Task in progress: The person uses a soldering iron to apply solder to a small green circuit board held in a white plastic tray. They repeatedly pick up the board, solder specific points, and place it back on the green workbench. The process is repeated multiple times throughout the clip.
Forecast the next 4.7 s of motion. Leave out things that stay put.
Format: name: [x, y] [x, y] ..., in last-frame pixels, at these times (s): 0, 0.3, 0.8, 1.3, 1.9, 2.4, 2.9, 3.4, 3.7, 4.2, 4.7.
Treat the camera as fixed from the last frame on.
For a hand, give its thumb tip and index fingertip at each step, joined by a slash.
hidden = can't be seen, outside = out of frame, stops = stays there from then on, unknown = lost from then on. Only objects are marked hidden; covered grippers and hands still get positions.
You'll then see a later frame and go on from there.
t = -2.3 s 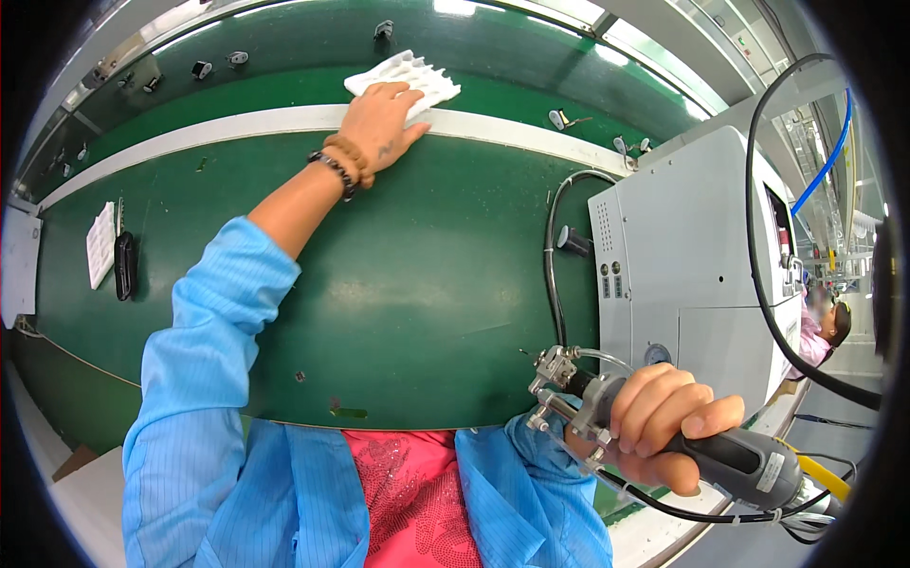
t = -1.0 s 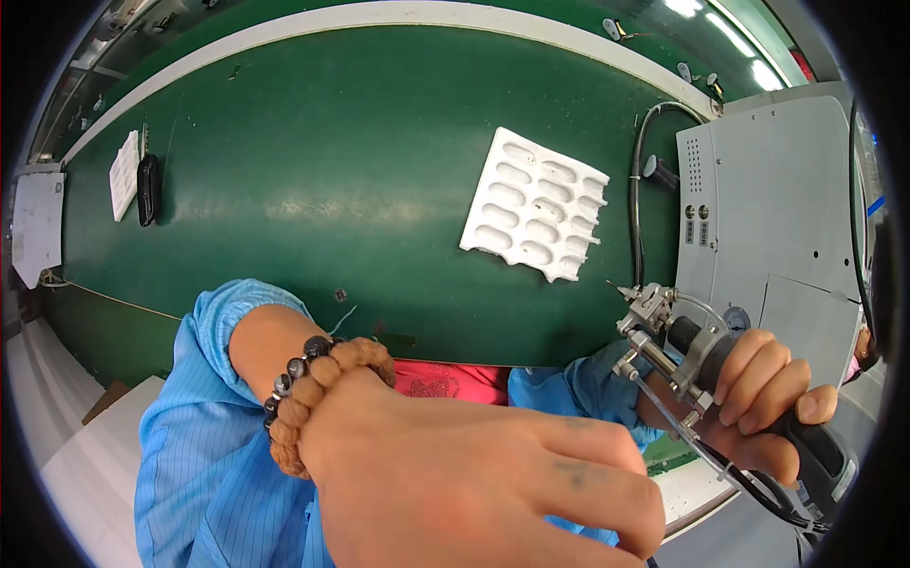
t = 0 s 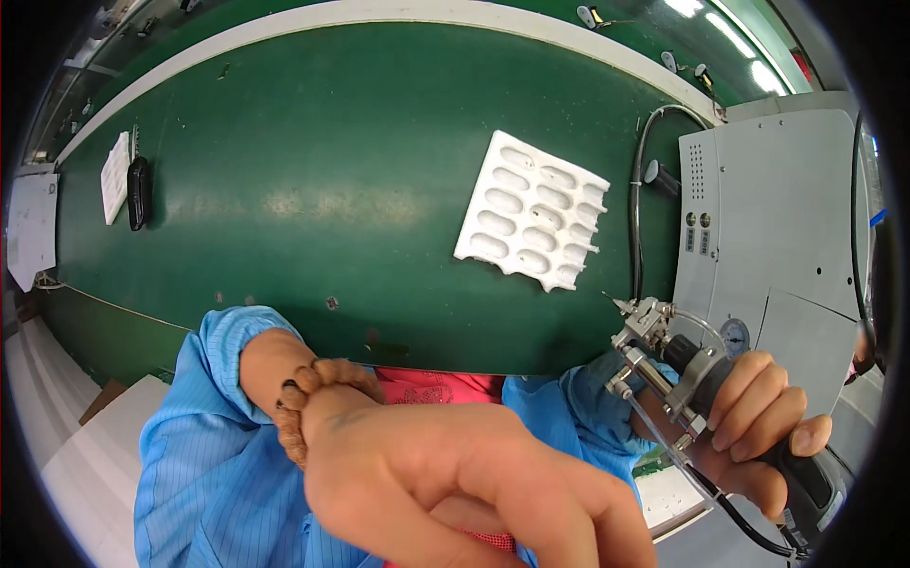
white plastic tray: [532, 212] [532, 212] [532, 212] [532, 212] [532, 212] [574, 208] [547, 254] [539, 278] [542, 266] stops
soldering iron with solder feeder: [725, 398] [724, 391] [728, 390] [749, 400] [753, 382] [743, 412] [739, 402] [732, 386] [749, 393] [769, 345] [775, 376]
small green circuit board: [589, 16] [589, 16] [589, 16] [589, 16] [663, 44] [638, 151] [609, 193] [597, 224] [648, 217] [704, 262] [709, 276]
left hand: outside outside [569, 462]/[612, 450] outside [540, 69]/[562, 57] [532, 170]/[557, 151] [534, 212]/[550, 192] [531, 248]/[553, 234] [557, 244]/[583, 225] [585, 287]/[641, 263] [609, 287]/[690, 214]
right hand: [750, 538]/[793, 447] [748, 532]/[789, 441] [746, 523]/[789, 428] [738, 513]/[779, 422] [749, 521]/[796, 427] [729, 540]/[780, 447] [736, 522]/[780, 440] [733, 508]/[781, 433] [731, 484]/[781, 416] [688, 303]/[727, 256] [705, 304]/[743, 280]

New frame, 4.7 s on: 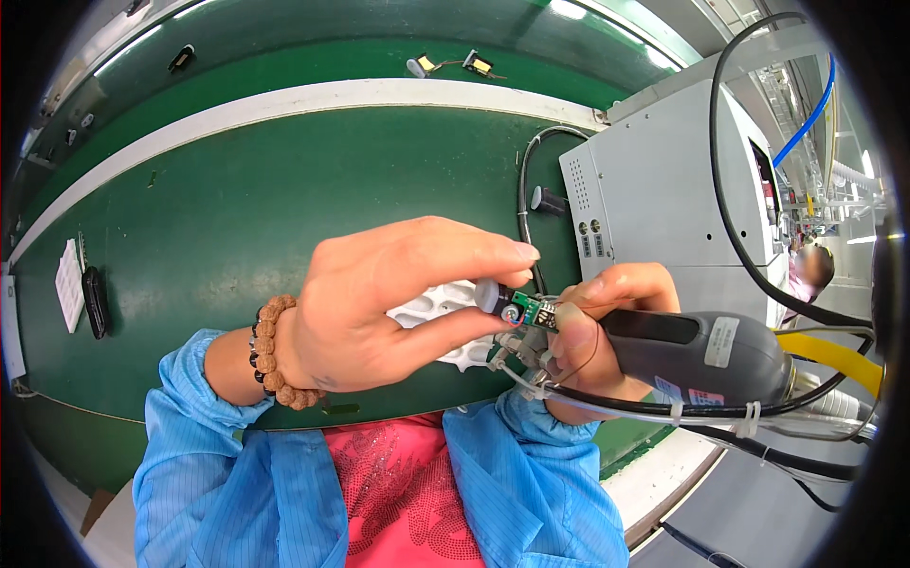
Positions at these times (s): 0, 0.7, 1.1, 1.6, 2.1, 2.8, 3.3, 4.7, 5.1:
soldering iron with solder feeder: [657, 351] [655, 349] [657, 347] [651, 343] [648, 363] [648, 390] [585, 365] [517, 322] [512, 298]
small green circuit board: [520, 307] [522, 311] [518, 322] [518, 331] [506, 354] [460, 272] [452, 297] [439, 295] [436, 292]
left hand: [484, 322]/[521, 256] [483, 327]/[508, 241] [476, 339]/[506, 280] [473, 353]/[507, 303] [467, 366]/[505, 328] [436, 279]/[445, 259] [436, 313]/[442, 291] stops
right hand: [567, 315]/[604, 283] [557, 330]/[597, 283] [550, 338]/[588, 279] [542, 350]/[557, 299] [534, 368]/[536, 336] [667, 488]/[692, 386] [661, 512]/[666, 395] [584, 472]/[588, 328] [574, 432]/[585, 294]

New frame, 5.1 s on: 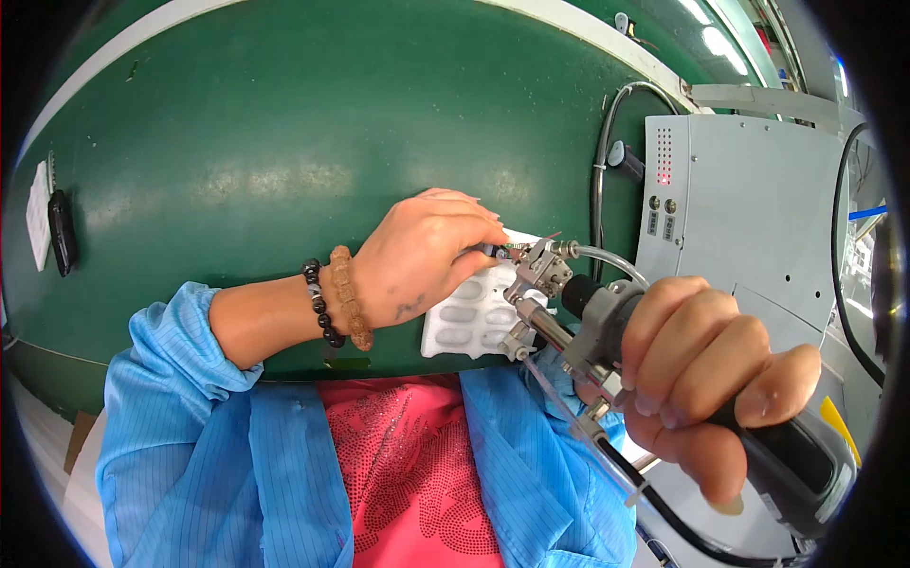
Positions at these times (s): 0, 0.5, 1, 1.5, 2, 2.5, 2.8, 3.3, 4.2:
soldering iron with solder feeder: [668, 362] [694, 451] [710, 445] [699, 431] [698, 438] [695, 428] [702, 423] [681, 350] [691, 338]
small green circuit board: [502, 251] [528, 256] hidden hidden hidden hidden hidden hidden hidden
small green circuit board: outside outside outside outside [540, 261] [542, 259] [524, 248] [508, 239] [512, 230]
left hand: [487, 265]/[501, 241] [502, 258]/[511, 226] outside outside [476, 254]/[499, 238] [481, 255]/[505, 230] [474, 249]/[491, 220] [482, 255]/[493, 226] [482, 251]/[494, 220]
right hand: [696, 533]/[755, 417] [715, 558]/[747, 510] [715, 537]/[748, 474] [706, 538]/[750, 474] [708, 524]/[736, 478] [704, 525]/[736, 476] [709, 537]/[752, 474] [714, 528]/[778, 412] [735, 526]/[803, 402]

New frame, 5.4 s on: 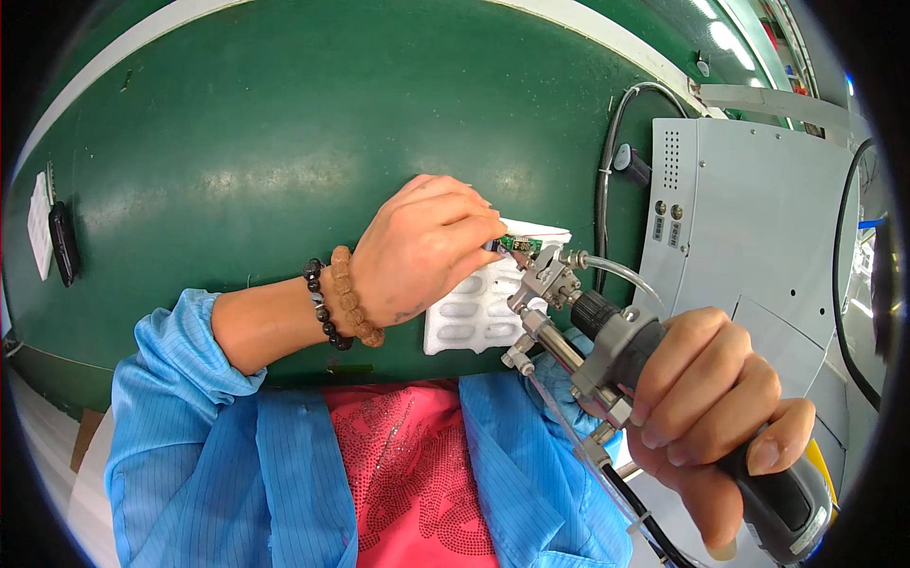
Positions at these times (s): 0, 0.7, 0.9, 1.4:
soldering iron with solder feeder: [665, 372] [673, 371] [672, 365] [724, 327]
right hand: [681, 563]/[753, 466] [696, 558]/[766, 463] [702, 554]/[770, 458] [776, 516]/[826, 375]

